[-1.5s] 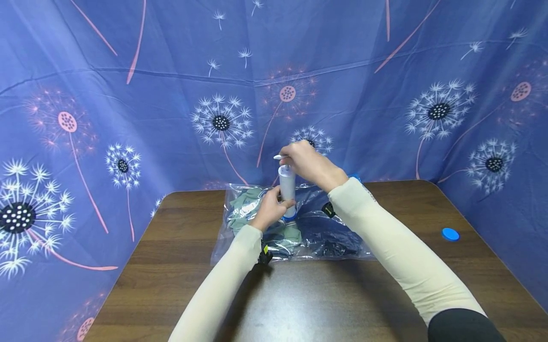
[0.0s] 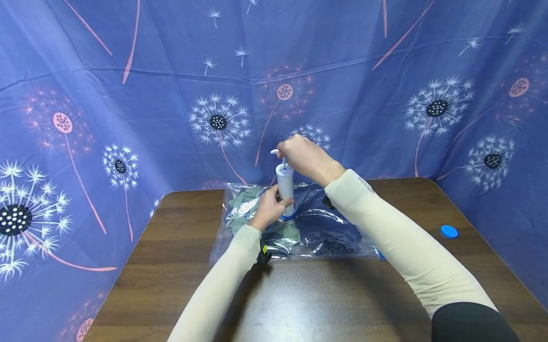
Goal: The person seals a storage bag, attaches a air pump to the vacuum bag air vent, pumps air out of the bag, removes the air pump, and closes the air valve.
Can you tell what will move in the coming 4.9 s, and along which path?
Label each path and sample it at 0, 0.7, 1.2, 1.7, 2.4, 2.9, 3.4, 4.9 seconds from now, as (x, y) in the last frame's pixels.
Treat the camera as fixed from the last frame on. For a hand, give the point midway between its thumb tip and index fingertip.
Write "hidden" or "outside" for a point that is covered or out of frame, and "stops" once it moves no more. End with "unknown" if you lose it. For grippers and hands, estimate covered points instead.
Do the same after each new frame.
right hand: (289, 154) (288, 163) (288, 163) (287, 162) (282, 131) (284, 135) (285, 163) (284, 164)

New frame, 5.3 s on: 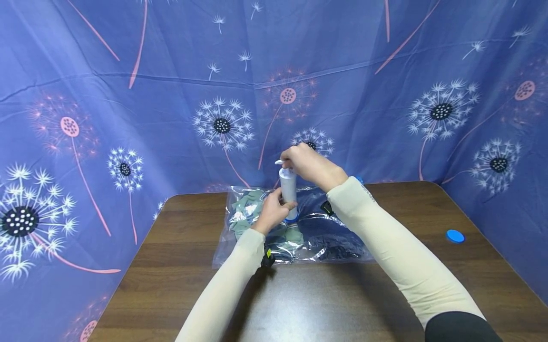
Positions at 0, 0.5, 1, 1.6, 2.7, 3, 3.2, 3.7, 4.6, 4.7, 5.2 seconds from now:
right hand: (287, 167) (288, 165) (287, 135) (288, 146) (288, 166) (288, 166) (288, 166) (289, 163) (287, 136) (288, 142) (290, 163)

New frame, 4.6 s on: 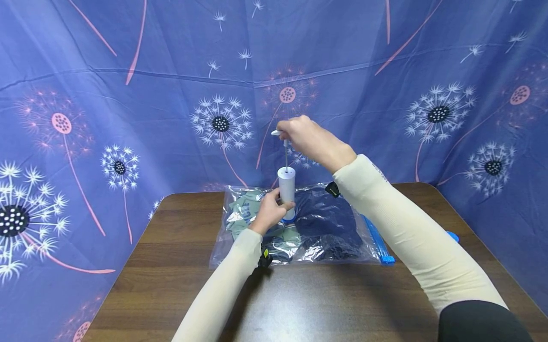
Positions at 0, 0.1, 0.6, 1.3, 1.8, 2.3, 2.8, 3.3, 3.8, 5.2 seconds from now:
right hand: (287, 136) (288, 142) (289, 163) (289, 168) (289, 167) (291, 155) (288, 124) (288, 148) (289, 163) (291, 168)

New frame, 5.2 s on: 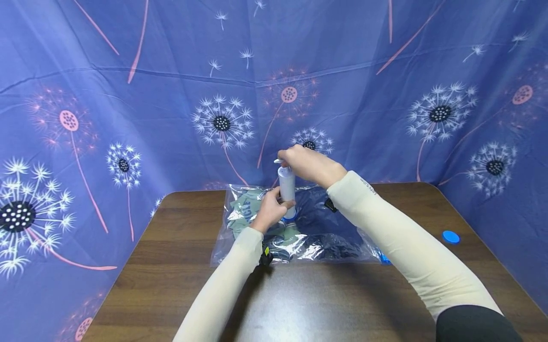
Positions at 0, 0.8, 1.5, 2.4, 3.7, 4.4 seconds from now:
right hand: (290, 166) (287, 137) (289, 148) (288, 166) (287, 158) (285, 122)

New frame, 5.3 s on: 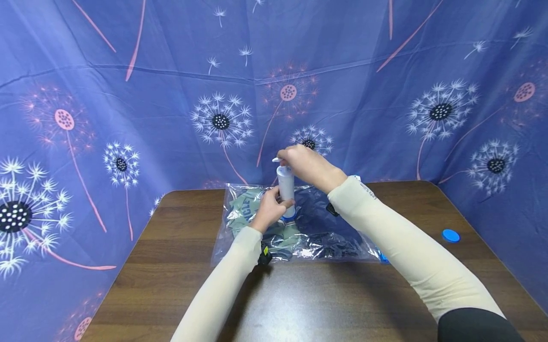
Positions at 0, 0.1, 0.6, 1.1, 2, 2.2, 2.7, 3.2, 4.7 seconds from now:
right hand: (289, 164) (288, 164) (287, 165) (287, 165) (284, 161) (283, 148) (281, 119) (286, 154) (286, 165)

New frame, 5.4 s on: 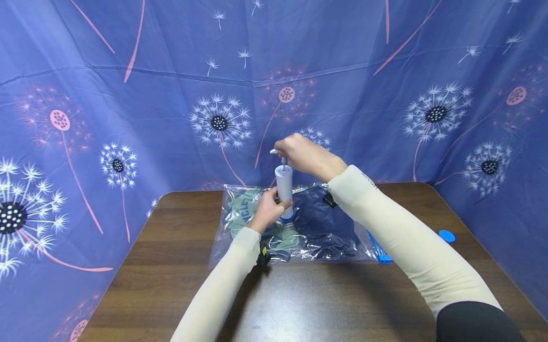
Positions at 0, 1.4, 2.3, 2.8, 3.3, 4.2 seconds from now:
right hand: (286, 154) (288, 164) (286, 165) (287, 165) (286, 164) (283, 126)

